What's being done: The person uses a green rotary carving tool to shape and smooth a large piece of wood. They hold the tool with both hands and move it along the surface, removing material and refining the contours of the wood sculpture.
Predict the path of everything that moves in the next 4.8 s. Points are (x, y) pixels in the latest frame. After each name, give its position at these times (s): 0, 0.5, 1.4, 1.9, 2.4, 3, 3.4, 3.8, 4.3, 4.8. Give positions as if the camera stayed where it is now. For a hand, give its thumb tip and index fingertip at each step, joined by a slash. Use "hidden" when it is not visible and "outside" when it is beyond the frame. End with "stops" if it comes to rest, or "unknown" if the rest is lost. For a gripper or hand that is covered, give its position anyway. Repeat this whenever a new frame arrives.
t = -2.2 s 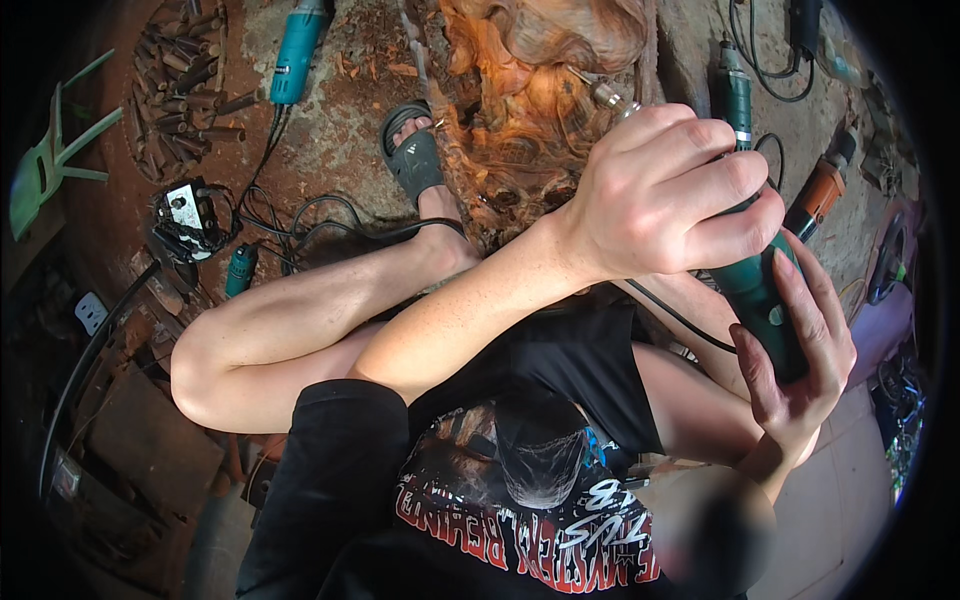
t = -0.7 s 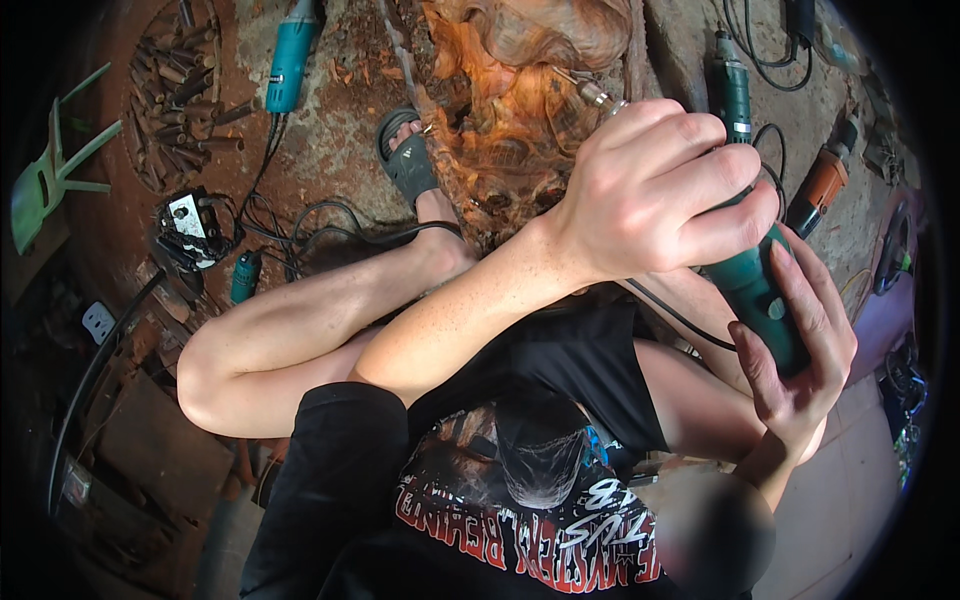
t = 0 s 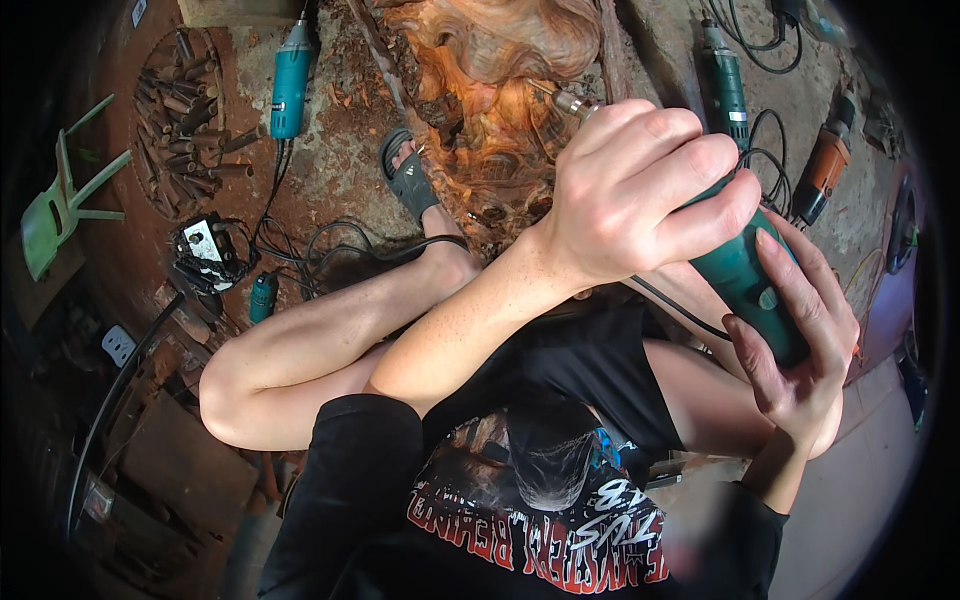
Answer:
green rotary carving tool: (717, 243) (724, 253) (718, 239) (715, 238) (726, 257) (724, 258) (727, 265) (726, 260) (723, 261) (715, 243)
left hand: (716, 204)/(743, 184) (719, 213)/(745, 198) (715, 205)/(740, 186) (715, 201)/(739, 179) (718, 208)/(746, 194) (717, 213)/(744, 202) (722, 218)/(745, 209) (727, 214)/(747, 206) (727, 209)/(750, 204) (715, 196)/(742, 182)
right hand: (743, 318)/(750, 231) (741, 324)/(753, 239) (741, 319)/(748, 229) (741, 319)/(751, 226) (741, 326)/(751, 239) (739, 327)/(752, 243) (738, 334)/(756, 248) (740, 336)/(761, 248) (743, 334)/(759, 248) (739, 322)/(750, 232)

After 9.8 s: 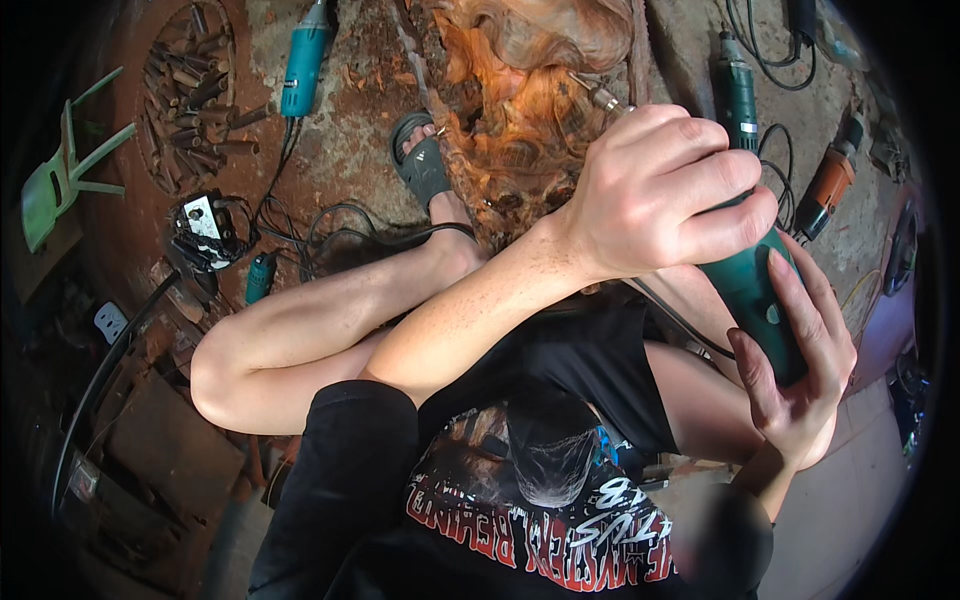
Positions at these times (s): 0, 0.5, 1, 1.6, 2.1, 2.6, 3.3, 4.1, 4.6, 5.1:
green rotary carving tool: (732, 258) (731, 244) (732, 246) (730, 292) (648, 340) (629, 304) (660, 348) (726, 291) (730, 289) (718, 315)
left hand: (735, 215)/(758, 203) (752, 199)/(757, 200) (747, 203)/(756, 201) (745, 245)/(766, 242) (686, 296)/(710, 291) (669, 251)/(681, 243) (707, 284)/(724, 288) (733, 234)/(764, 227) (741, 235)/(767, 229) (743, 245)/(762, 262)
right hand: (743, 333)/(765, 246) (751, 338)/(782, 240) (753, 336)/(781, 239) (741, 422)/(780, 311) (578, 418)/(678, 424) (590, 401)/(652, 405) (659, 496)/(633, 344) (680, 436)/(794, 375) (677, 440)/(791, 347) (669, 486)/(759, 415)

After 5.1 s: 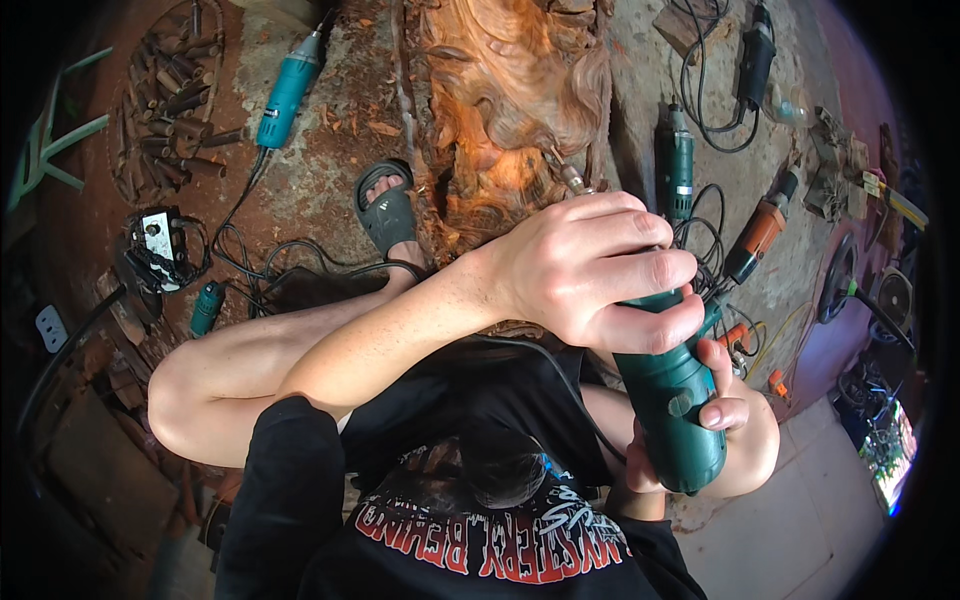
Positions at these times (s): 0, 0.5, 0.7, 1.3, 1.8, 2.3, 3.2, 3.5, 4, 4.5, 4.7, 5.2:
green rotary carving tool: (654, 351) (664, 345) (664, 343) (661, 355) (646, 386) (587, 421) (533, 488) (584, 457) (631, 371) (636, 338) (618, 306) (625, 289)
large carved wood sculpture: (507, 102) (507, 102) (507, 102) (507, 102) (507, 102) (507, 102) (503, 58) (494, 66) (471, 58) stops
left hand: (675, 296)/(690, 307) (675, 291)/(696, 301) (674, 291)/(694, 297) (681, 306)/(699, 306) (666, 332)/(691, 343) (592, 376)/(625, 386) (554, 425)/(556, 456) (601, 402)/(630, 423) (642, 326)/(683, 339) (646, 282)/(692, 300) (647, 252)/(681, 254) (649, 241)/(679, 232)
right hand: (621, 499)/(695, 428) (618, 470)/(705, 414) (619, 469)/(704, 411) (635, 486)/(699, 424) (663, 491)/(693, 415) (634, 528)/(638, 449) (507, 246)/(594, 200) (538, 309)/(587, 239) (624, 511)/(661, 488) (660, 427)/(606, 365) (653, 404)/(594, 352) (679, 417)/(620, 316)

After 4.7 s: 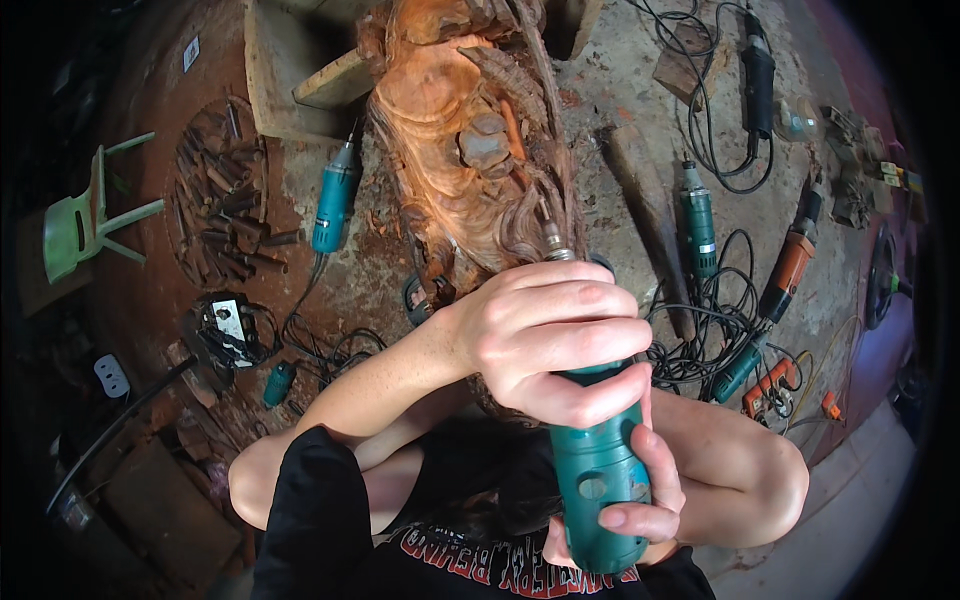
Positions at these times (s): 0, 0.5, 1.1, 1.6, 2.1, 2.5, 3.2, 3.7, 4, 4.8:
green rotary carving tool: (593, 412) (600, 398) (605, 397) (614, 389) (609, 403) (605, 408) (608, 418) (606, 412) (607, 407) (639, 454)
left hand: (623, 362)/(637, 374) (627, 350)/(640, 352) (636, 353)/(642, 347) (643, 343)/(646, 334) (637, 351)/(640, 350) (640, 368)/(636, 356) (640, 377)/(631, 365) (633, 355)/(638, 359) (634, 349)/(638, 349) (664, 421)/(669, 414)
right hand: (614, 488)/(585, 441) (632, 498)/(607, 411) (634, 485)/(605, 410) (646, 473)/(621, 418) (647, 471)/(627, 421) (647, 476)/(628, 428) (644, 478)/(632, 438) (636, 488)/(614, 431) (634, 489)/(611, 433) (655, 510)/(673, 482)

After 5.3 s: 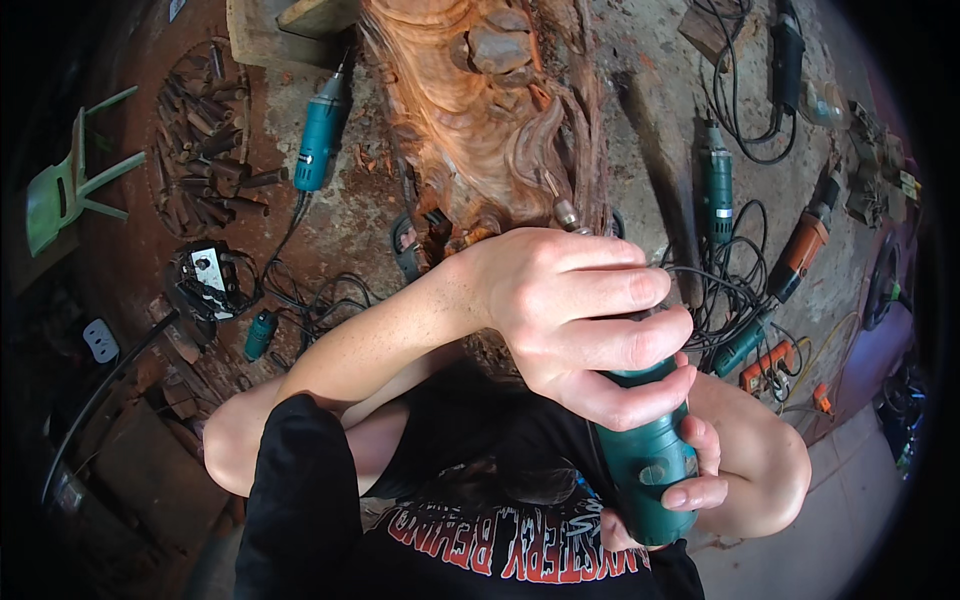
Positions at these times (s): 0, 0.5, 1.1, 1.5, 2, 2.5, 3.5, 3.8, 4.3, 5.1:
green rotary carving tool: (636, 393) (630, 396) (637, 391) (641, 392) (668, 417) (654, 373) (661, 387) (656, 389) (662, 379) (631, 358)
left hand: (669, 331)/(684, 365) (664, 354)/(675, 371) (663, 339)/(677, 357) (667, 336)/(681, 358) (692, 359)/(709, 388) (680, 324)/(695, 350) (683, 346)/(684, 347) (683, 352)/(682, 352) (685, 327)/(696, 341) (670, 317)/(685, 317)
right hand: (654, 512)/(643, 446) (654, 500)/(633, 433) (650, 497)/(622, 387) (656, 498)/(627, 392) (672, 498)/(640, 400) (664, 491)/(643, 396) (643, 493)/(625, 398) (639, 500)/(623, 406) (637, 491)/(622, 400) (635, 483)/(608, 392)

